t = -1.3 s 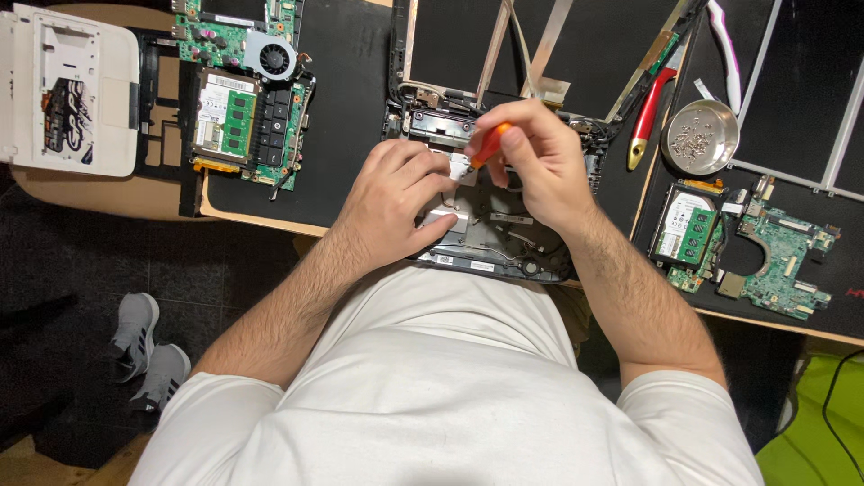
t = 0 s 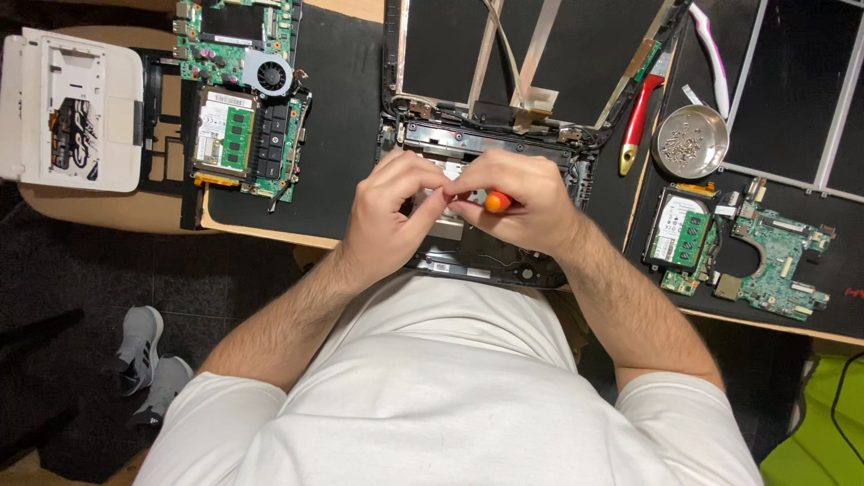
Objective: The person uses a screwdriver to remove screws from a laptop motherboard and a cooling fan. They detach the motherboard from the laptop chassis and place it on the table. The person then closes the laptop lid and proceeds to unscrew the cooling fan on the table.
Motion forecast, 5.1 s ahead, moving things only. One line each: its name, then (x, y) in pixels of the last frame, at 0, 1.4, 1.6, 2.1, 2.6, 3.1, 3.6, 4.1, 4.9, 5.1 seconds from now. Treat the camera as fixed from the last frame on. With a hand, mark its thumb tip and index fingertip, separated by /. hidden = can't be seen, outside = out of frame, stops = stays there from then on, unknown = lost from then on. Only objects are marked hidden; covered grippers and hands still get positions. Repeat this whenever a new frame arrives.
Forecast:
orange-handled screwdriver: (494, 201) (605, 204) (587, 221) (567, 235) (564, 238) (554, 265) (569, 268) (568, 256) (568, 278) (562, 285)
metal heatsink plate with black fan: (445, 220) (445, 220) (445, 220) (425, 203) (428, 204) (471, 246) (481, 242) stops
left hand: (447, 184)/(454, 194) (391, 221)/(400, 176) (398, 223)/(398, 187) (406, 218)/(398, 203) (413, 234)/(391, 216) (462, 262)/(440, 250) (435, 233)/(439, 212) (437, 217)/(438, 223) (440, 227)/(434, 237) (438, 227)/(432, 238)
right hand: (443, 198)/(443, 193) (575, 206)/(579, 184) (563, 220)/(563, 214) (542, 230)/(542, 224) (539, 233)/(538, 229) (516, 259)/(510, 265) (524, 253)/(524, 254) (522, 231)/(521, 229) (535, 234)/(523, 246) (537, 238)/(524, 253)

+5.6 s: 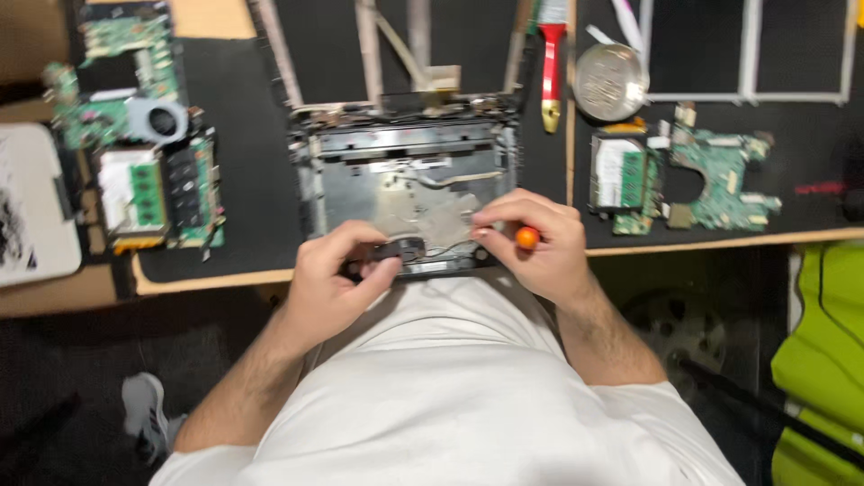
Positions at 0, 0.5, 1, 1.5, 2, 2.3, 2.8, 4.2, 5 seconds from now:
orange-handled screwdriver: (525, 238) (642, 231) (748, 230) (679, 181) (577, 86) (567, 65) (575, 100) (545, 212) (549, 122)
metal heatsink plate with black fan: (432, 244) (575, 186) (715, 158) (696, 155) stops
black laptop with star sticker: (409, 189) (409, 189) (409, 189) (409, 189) (407, 183) (409, 181) (406, 181) (413, 192) (404, 79)
left hand: (393, 259)/(387, 244) (441, 256)/(448, 238) (487, 273)/(489, 260) (398, 220)/(385, 236) (222, 110)/(226, 56) (191, 51)/(242, 0) (158, 82)/(249, 85) (323, 231)/(283, 177) (317, 155)/(278, 85)
right hand: (473, 225)/(473, 221) (592, 213)/(600, 199) (710, 200)/(724, 192) (657, 166)/(644, 165) (541, 72)/(554, 30) (532, 60)/(542, 9) (540, 88)/(552, 77) (511, 223)/(523, 188) (505, 141)/(542, 83)

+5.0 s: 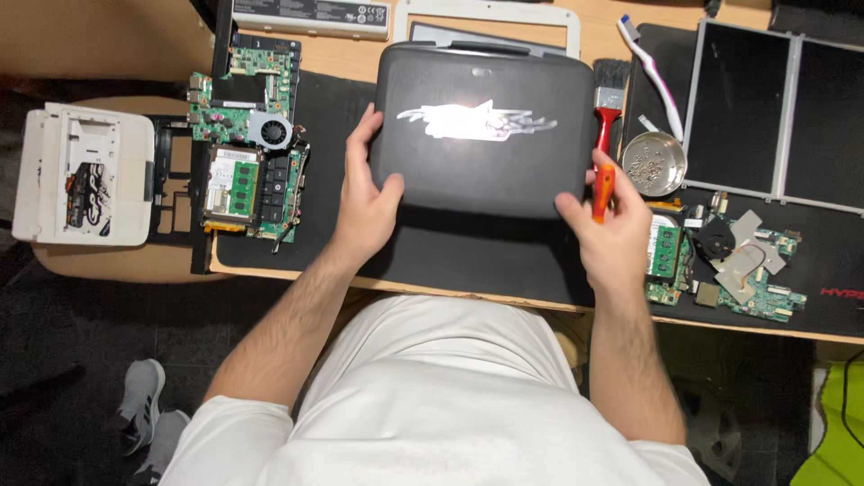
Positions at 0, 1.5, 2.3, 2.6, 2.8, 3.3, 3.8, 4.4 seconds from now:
orange-handled screwdriver: (602, 192) (603, 145) (602, 138) (596, 133) (589, 127) (562, 124) (531, 135) (517, 131)
black laptop with star sticker: (483, 132) (493, 74) (494, 64) (492, 60) (492, 56) (493, 39) stops
white laptop screen bezel: (489, 22) (489, 22) (489, 22) (489, 22) (489, 22) (494, 119) (492, 111) (485, 110)
left hand: (393, 181)/(379, 118) (439, 132)/(393, 63) (437, 134)/(414, 71) (437, 130)/(411, 70) (439, 126)/(412, 63) (451, 139)/(444, 118) (447, 125)/(449, 99) (468, 144)/(437, 79)
right hand: (559, 201)/(600, 158) (569, 148)/(600, 122) (566, 144)/(595, 130) (559, 144)/(589, 127) (561, 138)/(585, 122) (559, 132)/(557, 118) (527, 142)/(528, 106) (510, 140)/(510, 100)

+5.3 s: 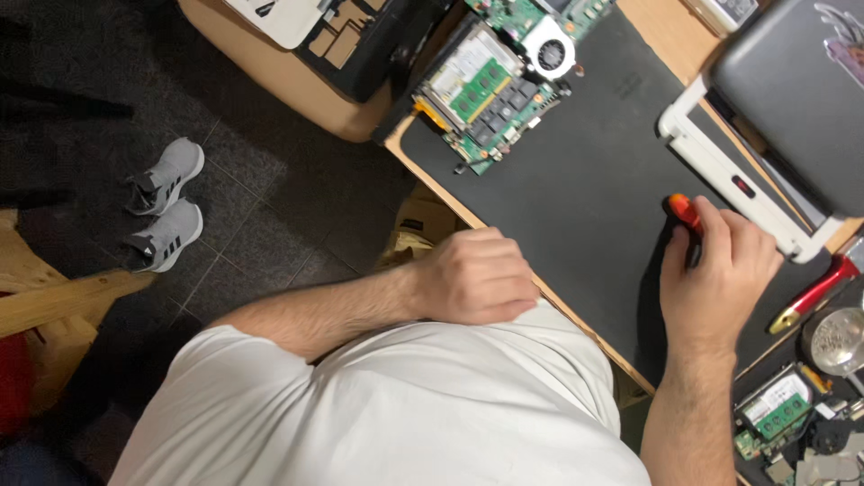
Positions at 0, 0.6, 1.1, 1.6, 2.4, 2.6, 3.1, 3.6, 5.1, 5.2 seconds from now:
orange-handled screwdriver: (689, 216) (674, 196) (674, 196) (674, 196) (674, 196) (665, 197) (714, 270) (725, 291) (685, 312) (686, 311)
small silver cooling fan: (548, 50) (548, 50) (548, 50) (548, 50) (631, 241) (645, 253) (643, 276) (647, 289) stops
green motherboard with pink capacitors: (533, 11) (533, 11) (464, 14) (506, 42) (481, 45) stops
left hand: (542, 296)/(529, 293) (462, 120)/(417, 68) outside (457, 35)/(433, 16) (598, 260)/(578, 219) (599, 276)/(615, 240) (612, 294)/(616, 268) (614, 298)/(614, 291) (618, 296)/(629, 292) (616, 295)/(626, 291)
right hand: (689, 231)/(698, 204) (554, 230)/(550, 234) (545, 231)/(543, 234) (544, 232)/(543, 235) (656, 237)/(673, 211) (659, 225)/(677, 192) (689, 274)/(707, 257) (694, 287)/(773, 275) (650, 295)/(714, 302) (650, 296)/(716, 303)

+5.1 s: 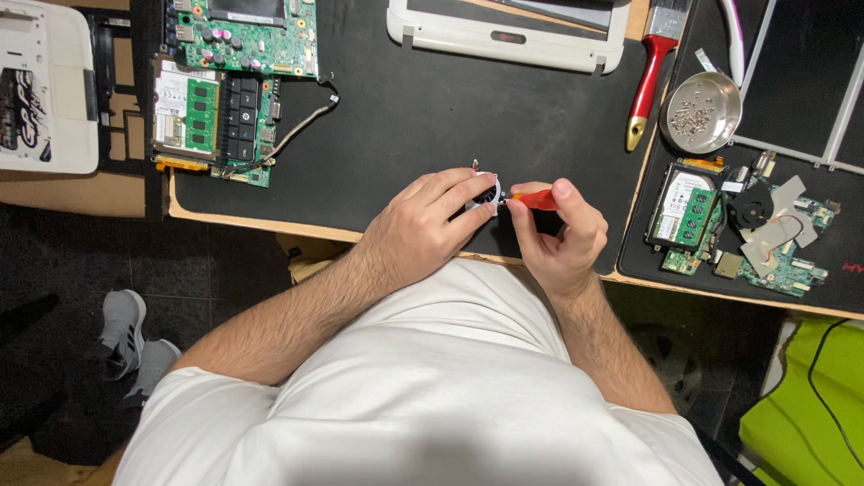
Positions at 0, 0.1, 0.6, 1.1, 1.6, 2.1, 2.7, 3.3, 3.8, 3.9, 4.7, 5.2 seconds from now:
right hand: (513, 199)/(555, 178) (513, 199)/(557, 178) (512, 199)/(554, 181) (513, 204)/(550, 194) (510, 204)/(539, 195) (506, 202)/(531, 188) (520, 209)/(533, 195) (565, 202)/(570, 175) (564, 200)/(544, 181) (550, 209)/(549, 190) (565, 192)/(543, 169) (574, 185)/(542, 170)

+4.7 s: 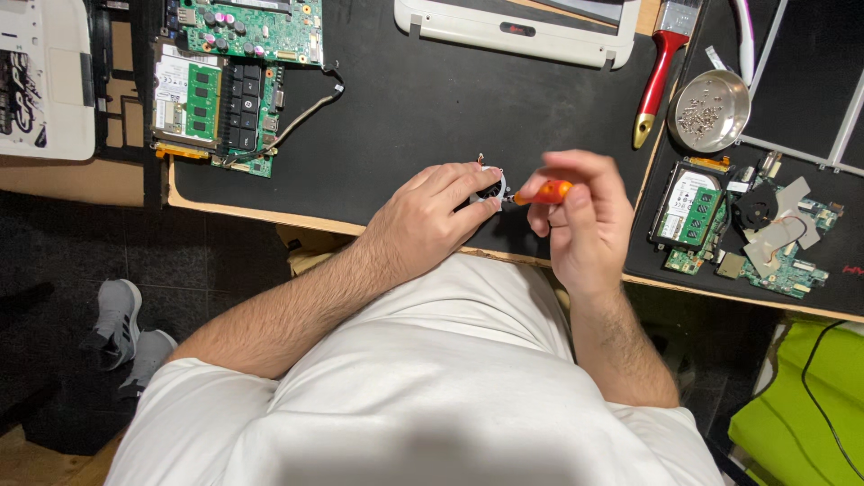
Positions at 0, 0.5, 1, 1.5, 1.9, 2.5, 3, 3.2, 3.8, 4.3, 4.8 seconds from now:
orange-handled screwdriver: (541, 193) (542, 190) (557, 189) (516, 204) (498, 197) (540, 157) (548, 149) (546, 148) (540, 135) (513, 150) (501, 154)
left hand: (488, 210)/(494, 202) (487, 208)/(493, 201) (484, 204)/(495, 196) (483, 195)/(477, 194) (483, 198)/(472, 198) (479, 201)/(470, 201) (483, 212)/(489, 198) (480, 209)/(478, 202) stops
right hand: (573, 187)/(551, 164) (581, 181)/(549, 165) (615, 183)/(575, 167) (503, 190)/(504, 188) (501, 197)/(507, 188) (536, 162)/(540, 152) (539, 137)/(532, 121) (539, 143)/(534, 113) (517, 140)/(586, 97) (489, 152)/(538, 128) (488, 156)/(517, 137)

